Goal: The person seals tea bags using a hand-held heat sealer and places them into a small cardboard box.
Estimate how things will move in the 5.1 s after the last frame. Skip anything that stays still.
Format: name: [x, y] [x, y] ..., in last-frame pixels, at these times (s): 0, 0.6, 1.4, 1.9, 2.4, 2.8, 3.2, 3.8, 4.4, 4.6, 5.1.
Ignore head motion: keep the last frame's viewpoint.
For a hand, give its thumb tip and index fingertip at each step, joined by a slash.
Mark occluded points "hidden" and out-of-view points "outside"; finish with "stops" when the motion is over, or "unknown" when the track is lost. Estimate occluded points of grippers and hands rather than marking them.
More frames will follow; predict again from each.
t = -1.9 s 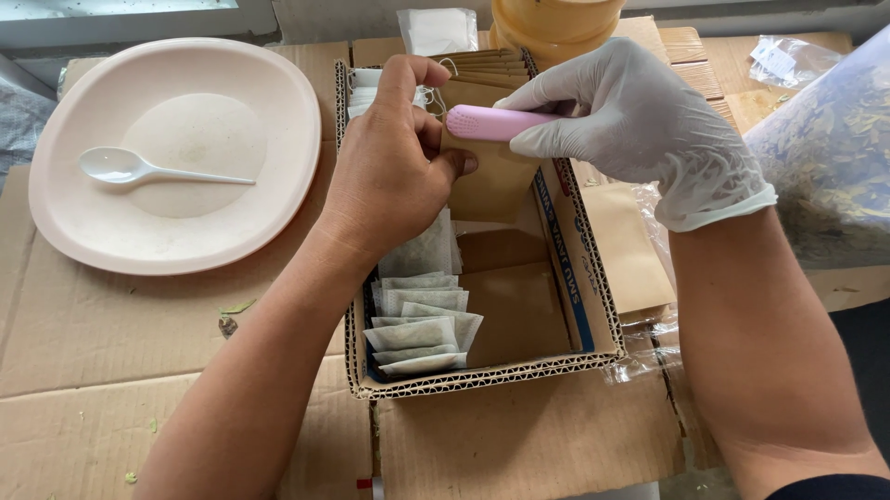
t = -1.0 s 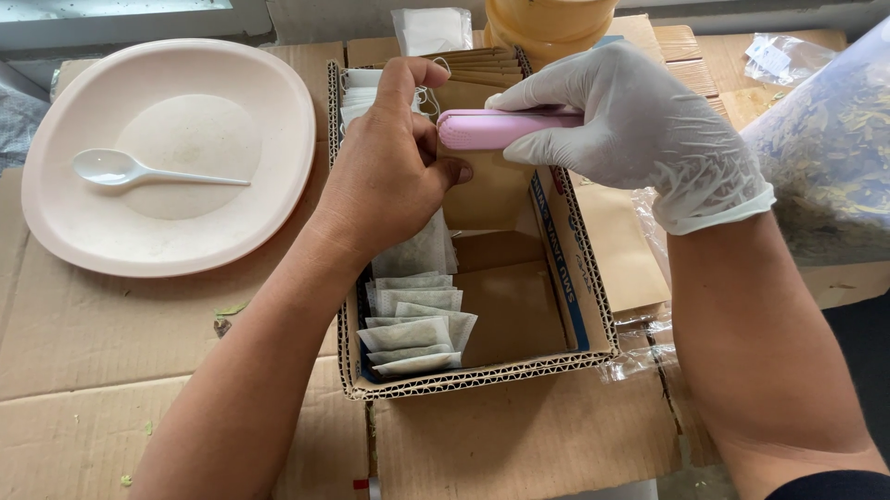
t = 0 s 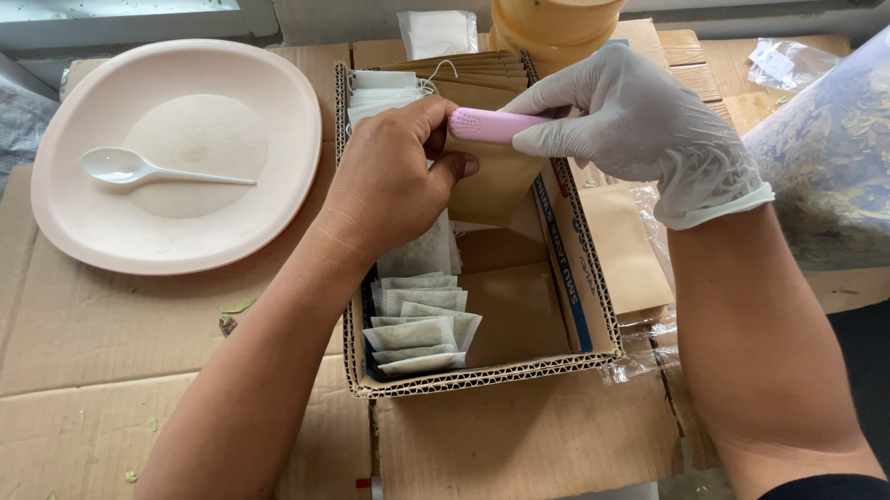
pink hand-held heat sealer: [516, 128] [520, 123] [522, 112] [538, 116] [537, 118] [541, 115] [533, 116] [524, 129] stops
brown paper pouch: [494, 181] [497, 174] [495, 159] [504, 158] [503, 159] [504, 156] [500, 155] [501, 165] stops
left hand: [467, 161]/[462, 145] [472, 163]/[456, 144] [489, 144]/[477, 125] [493, 150]/[472, 156] [494, 149]/[475, 154] [491, 146]/[476, 153] [492, 148]/[476, 148] [490, 155]/[474, 149] [490, 155]/[472, 145] [485, 156]/[473, 146] [482, 155]/[468, 148]
right hand: [516, 139]/[493, 130] [519, 135]/[497, 125] [526, 133]/[500, 114] [550, 140]/[514, 108] [551, 140]/[512, 108] [547, 149]/[511, 94] [547, 141]/[509, 100] [527, 151]/[500, 132] [528, 151]/[504, 149] stops

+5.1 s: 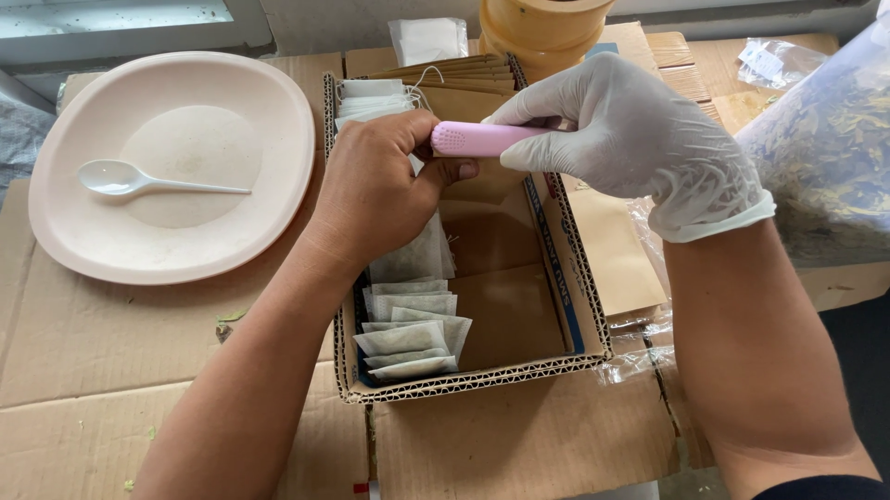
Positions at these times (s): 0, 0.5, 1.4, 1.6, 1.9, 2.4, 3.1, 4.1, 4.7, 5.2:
left hand: [468, 163]/[455, 156] [470, 161]/[451, 156] [473, 159]/[451, 154] [472, 159]/[450, 155] [472, 157]/[450, 153] [473, 153]/[448, 147] [471, 152]/[448, 146] [468, 153]/[445, 148] [473, 158]/[450, 142] [469, 148]/[456, 137]
right hand: [507, 157]/[484, 157] [511, 159]/[483, 153] [505, 155]/[484, 152] [507, 156]/[482, 150] [505, 154]/[482, 148] [505, 148]/[478, 142] [506, 148]/[476, 142] [503, 151]/[477, 144] [492, 145]/[471, 130] [495, 149]/[467, 129]

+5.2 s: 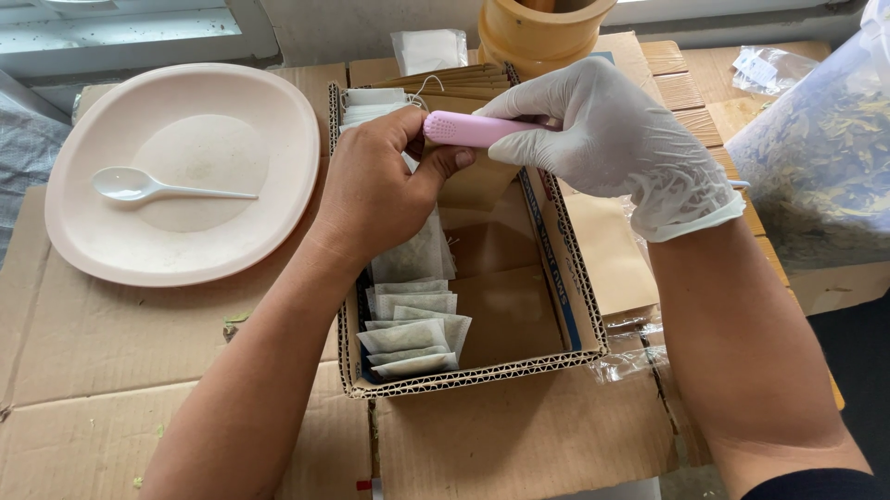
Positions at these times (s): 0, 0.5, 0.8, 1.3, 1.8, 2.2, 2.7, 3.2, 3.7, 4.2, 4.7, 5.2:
pink hand-held heat sealer: [492, 132] [493, 131] [493, 132] [493, 132] [494, 131] [494, 130] [541, 86] [615, 122] [582, 163] [597, 178] stops
brown paper pouch: [478, 172] [479, 173] [479, 173] [479, 171] [479, 171] [479, 171] [485, 174] [486, 175] [488, 180] [495, 160] [472, 111] [477, 85]
left hand: [469, 149]/[457, 139] [468, 149]/[455, 141] [468, 149]/[451, 144] [468, 151]/[451, 145] [468, 150]/[450, 147] [469, 149]/[453, 143] [470, 155]/[454, 160] [470, 161]/[454, 168] [476, 159]/[462, 165] [480, 144]/[475, 135] [433, 100]/[424, 97] [436, 118]/[418, 65]
right hand: [493, 150]/[467, 131] [493, 150]/[468, 132] [491, 151]/[468, 132] [491, 151]/[468, 135] [492, 148]/[468, 136] [492, 150]/[469, 134] [542, 128]/[534, 92] [578, 143]/[626, 146] [557, 184]/[563, 152] [561, 158]/[534, 136] [524, 110]/[541, 121] [517, 62]/[492, 23]

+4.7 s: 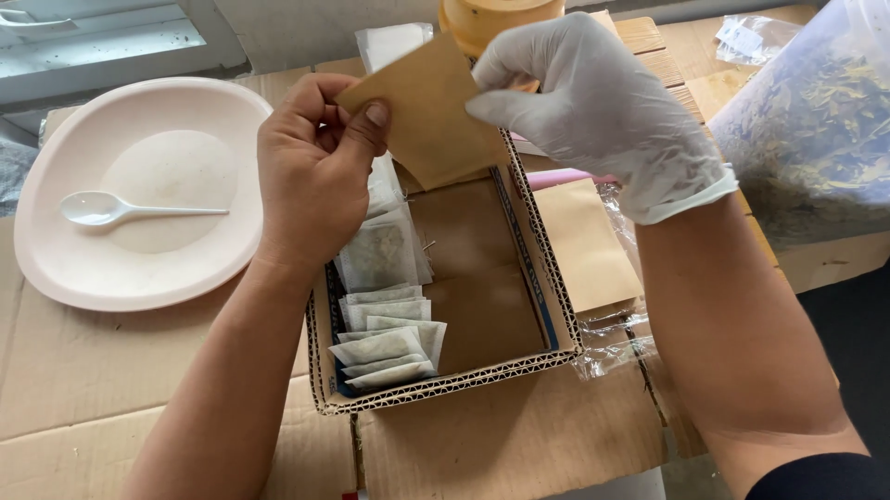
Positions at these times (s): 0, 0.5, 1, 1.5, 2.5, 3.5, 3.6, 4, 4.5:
brown paper pouch: [424, 111] [423, 85] [410, 76] [433, 109] [419, 129] [424, 125] [425, 125] [422, 119] [422, 129]
left hand: [383, 103]/[374, 101] [388, 121]/[364, 67] [336, 86]/[345, 98] [362, 109]/[344, 65] [384, 133]/[385, 86] [408, 172]/[420, 137] stops
right hand: [478, 107]/[495, 118] [464, 57]/[431, 18] [464, 69]/[440, 15] [471, 81]/[433, 47] [449, 119]/[417, 98] [453, 154]/[477, 156] [455, 155]/[483, 160] [455, 159]/[482, 155] [459, 155]/[483, 173]

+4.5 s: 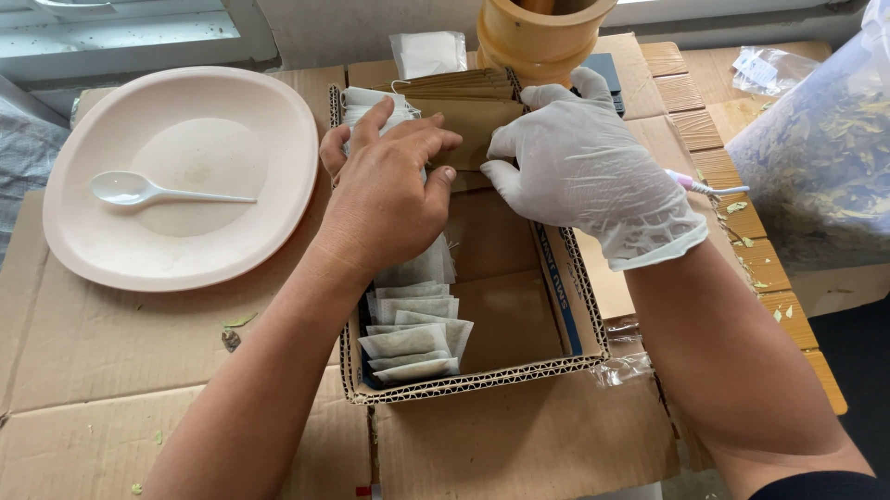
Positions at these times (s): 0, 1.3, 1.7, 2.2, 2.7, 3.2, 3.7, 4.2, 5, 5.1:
pink hand-held heat sealer: [680, 181] [680, 181] [680, 181] [680, 181] [680, 181] [680, 181] [577, 174] [630, 77] [538, 110] [527, 120]
white filled tea bag: [414, 264] [426, 255] [421, 163] [477, 114] [498, 187] [498, 158] [491, 152] [487, 143] [481, 156] [482, 162]
left hand: [444, 174]/[458, 146] [392, 227]/[402, 232] [404, 148]/[383, 122] [447, 127]/[418, 73] [488, 178]/[487, 137] [477, 165]/[459, 174] [473, 163]/[452, 177] [468, 157]/[448, 171] [463, 159]/[451, 164] [464, 160]/[459, 157]
right hand: [496, 160]/[516, 179] [469, 236]/[459, 252] [446, 227]/[475, 198] [538, 99]/[516, 96] [527, 169]/[498, 190] [561, 135]/[561, 126] [546, 146]/[604, 172] [579, 48]/[633, 72] [531, 136]/[502, 68] [521, 148]/[495, 84]

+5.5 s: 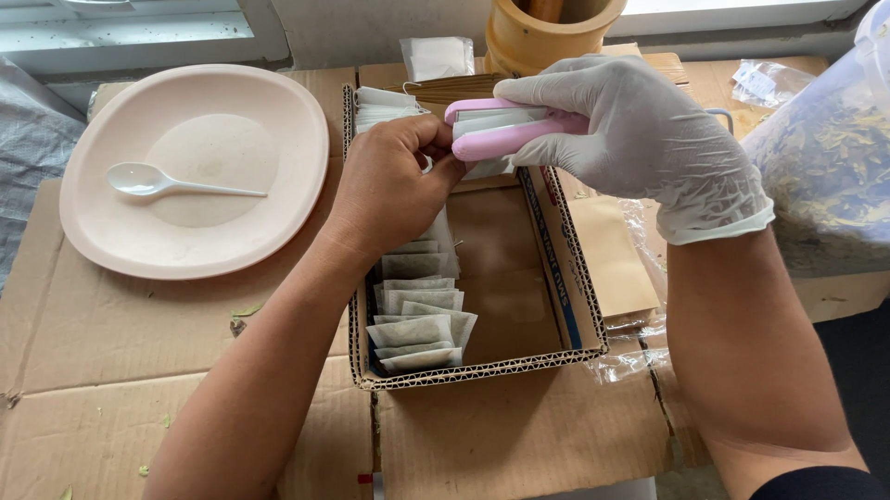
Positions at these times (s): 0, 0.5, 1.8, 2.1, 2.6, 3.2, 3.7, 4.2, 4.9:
pink hand-held heat sealer: [523, 129] [518, 128] [514, 127] [514, 123] [514, 119] [507, 121] stops
left hand: [470, 158]/[468, 158] [470, 158]/[467, 156] [470, 157]/[460, 161] [478, 154]/[458, 123] [477, 141]/[463, 130] stops
right hand: [519, 150]/[494, 93] [507, 136]/[493, 116] [503, 132]/[490, 117] [511, 131]/[491, 108] [499, 133]/[486, 106] [491, 130]/[480, 118] [482, 126]/[480, 123] [478, 124]/[486, 131] [484, 128]/[480, 118]

